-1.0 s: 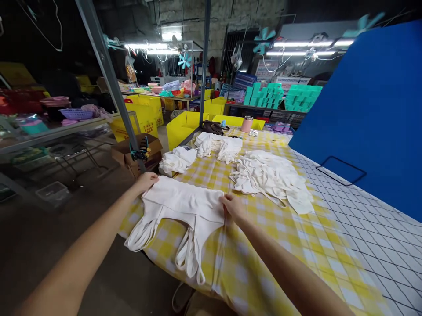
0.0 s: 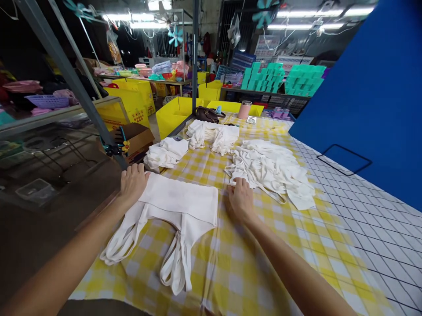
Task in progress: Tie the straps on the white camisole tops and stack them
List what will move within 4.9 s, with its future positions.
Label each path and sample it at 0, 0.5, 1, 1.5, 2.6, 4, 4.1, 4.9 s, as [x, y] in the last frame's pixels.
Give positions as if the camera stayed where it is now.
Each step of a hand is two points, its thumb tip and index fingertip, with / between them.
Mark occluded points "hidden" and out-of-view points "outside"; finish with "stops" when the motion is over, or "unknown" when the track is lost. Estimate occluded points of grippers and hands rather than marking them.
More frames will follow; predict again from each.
white camisole top: [245, 173] [248, 204] [278, 275] [274, 294] [283, 266] [305, 298] [306, 297] [339, 312]
left hand: [149, 173]/[143, 169] [230, 245]/[234, 218] [251, 282]/[261, 293] outside [252, 239]/[249, 246] [311, 259]/[308, 267] [311, 256]/[310, 266] outside
right hand: [232, 187]/[231, 183] [258, 226]/[252, 233] outside [272, 211]/[280, 219] [259, 274]/[257, 259] [354, 257]/[352, 265] [351, 253]/[350, 259] unknown

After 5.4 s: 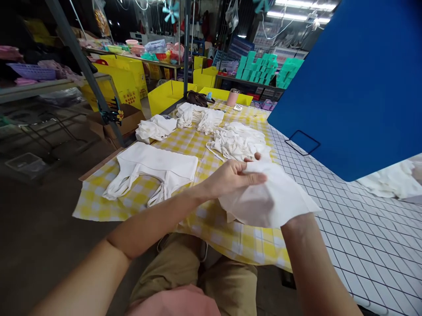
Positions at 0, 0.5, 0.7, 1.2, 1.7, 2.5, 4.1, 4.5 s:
white camisole top: [269, 195] [279, 178] [264, 181] [243, 192] [232, 200] [252, 192] [230, 200] [233, 203]
left hand: [268, 177]/[260, 186] [292, 164]/[295, 170] [281, 141]/[280, 154] [220, 149]/[219, 154] [222, 165]/[221, 169] [218, 187]/[208, 185] [217, 138]/[215, 146] [184, 118]/[170, 131]
right hand: [264, 171]/[251, 161] [263, 191]/[267, 194] [270, 194]/[273, 200] [263, 204]/[263, 202] [260, 196]/[268, 189] [298, 204]/[296, 205] [258, 220]/[256, 226] [296, 220]/[294, 231]

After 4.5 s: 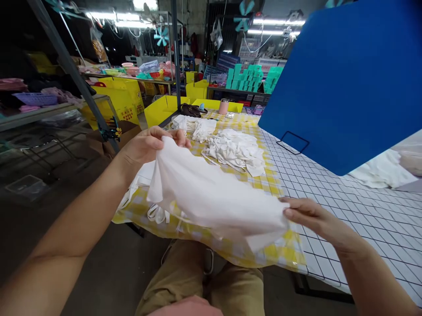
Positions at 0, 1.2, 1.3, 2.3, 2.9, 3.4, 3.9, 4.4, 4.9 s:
white camisole top: [214, 197] [248, 209] [242, 209] [236, 192] [235, 196] [234, 197] [234, 197] [239, 197] [240, 197]
left hand: [174, 131]/[162, 143] [196, 163]/[189, 162] [199, 167]/[192, 166] [200, 197]/[201, 189] [194, 196]/[199, 191] [204, 205]/[203, 190] [271, 242]/[272, 221] [278, 261]/[274, 228] [278, 261]/[274, 229]
right hand: [283, 213]/[283, 224] [296, 193]/[296, 196] [296, 193]/[296, 196] [278, 208]/[277, 205] [275, 209]/[277, 215] [273, 213]/[272, 206] [261, 266]/[253, 268] outside outside

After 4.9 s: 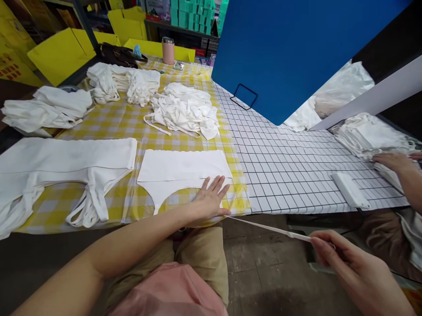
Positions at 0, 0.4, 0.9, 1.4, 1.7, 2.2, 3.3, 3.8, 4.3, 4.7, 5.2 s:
white camisole top: [185, 170] [184, 170] [183, 170] [183, 170] [183, 170] [184, 170] [184, 169] [184, 169] [180, 174] [154, 177] [163, 176]
left hand: [230, 213]/[228, 186] [267, 214]/[269, 202] [254, 200]/[251, 212] [205, 179]/[206, 175] [206, 177]/[204, 178] [207, 174]/[206, 175] [200, 179]/[205, 181] [197, 183]/[207, 177] [165, 198]/[172, 185] [168, 203]/[172, 186] [168, 202]/[172, 186]
right hand: [312, 241]/[310, 243] [281, 205]/[275, 210] [249, 201]/[244, 197] [227, 181]/[227, 185] [215, 175]/[216, 178] [219, 176]/[210, 176] [222, 183]/[216, 179] [230, 227]/[235, 217] [148, 235]/[148, 237] [172, 251]/[177, 263] [187, 236]/[196, 245]

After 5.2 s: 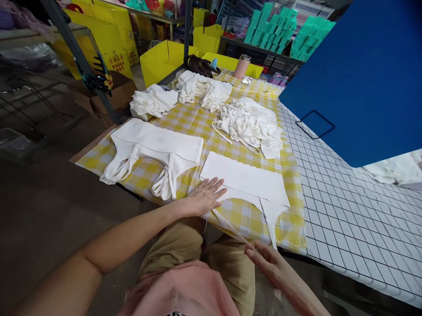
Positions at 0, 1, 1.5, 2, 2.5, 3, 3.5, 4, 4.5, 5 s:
left hand: [218, 204]/[225, 191] [219, 201]/[226, 189] [219, 201]/[225, 188] [218, 201]/[225, 188] [219, 201]/[227, 187] [276, 203]/[271, 218] [232, 191]/[232, 189] [225, 181]/[226, 183] [227, 181]/[226, 181] [224, 178]/[224, 183]
right hand: [245, 247]/[247, 258] [225, 209]/[221, 213] [220, 216]/[218, 217] [248, 240]/[257, 255] [301, 209]/[299, 214] [269, 204]/[261, 200] [250, 195]/[241, 193] [239, 186]/[233, 186] [236, 182]/[229, 182] [232, 180]/[223, 180]

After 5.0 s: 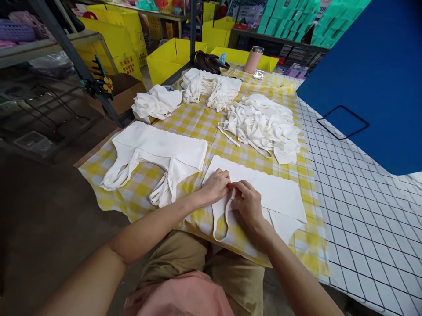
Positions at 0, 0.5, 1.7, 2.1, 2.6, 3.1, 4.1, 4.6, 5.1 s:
white camisole top: [256, 193] [255, 195] [251, 192] [252, 191] [307, 150] [250, 216] [272, 231] [289, 228] [312, 193]
left hand: [229, 186]/[229, 192] [218, 193]/[231, 195] [217, 161]/[210, 156] [216, 164]/[217, 162] [238, 123]/[234, 121] [194, 209]/[199, 216] [197, 192]/[209, 195] [215, 164]/[200, 172] [228, 118]/[215, 128]
right hand: [238, 189]/[228, 188] [241, 228]/[233, 215] [296, 191]/[301, 196] [289, 192]/[295, 193] [387, 176]/[390, 172] [303, 256]/[293, 248] [365, 268]/[348, 254] [405, 248]/[387, 245] outside

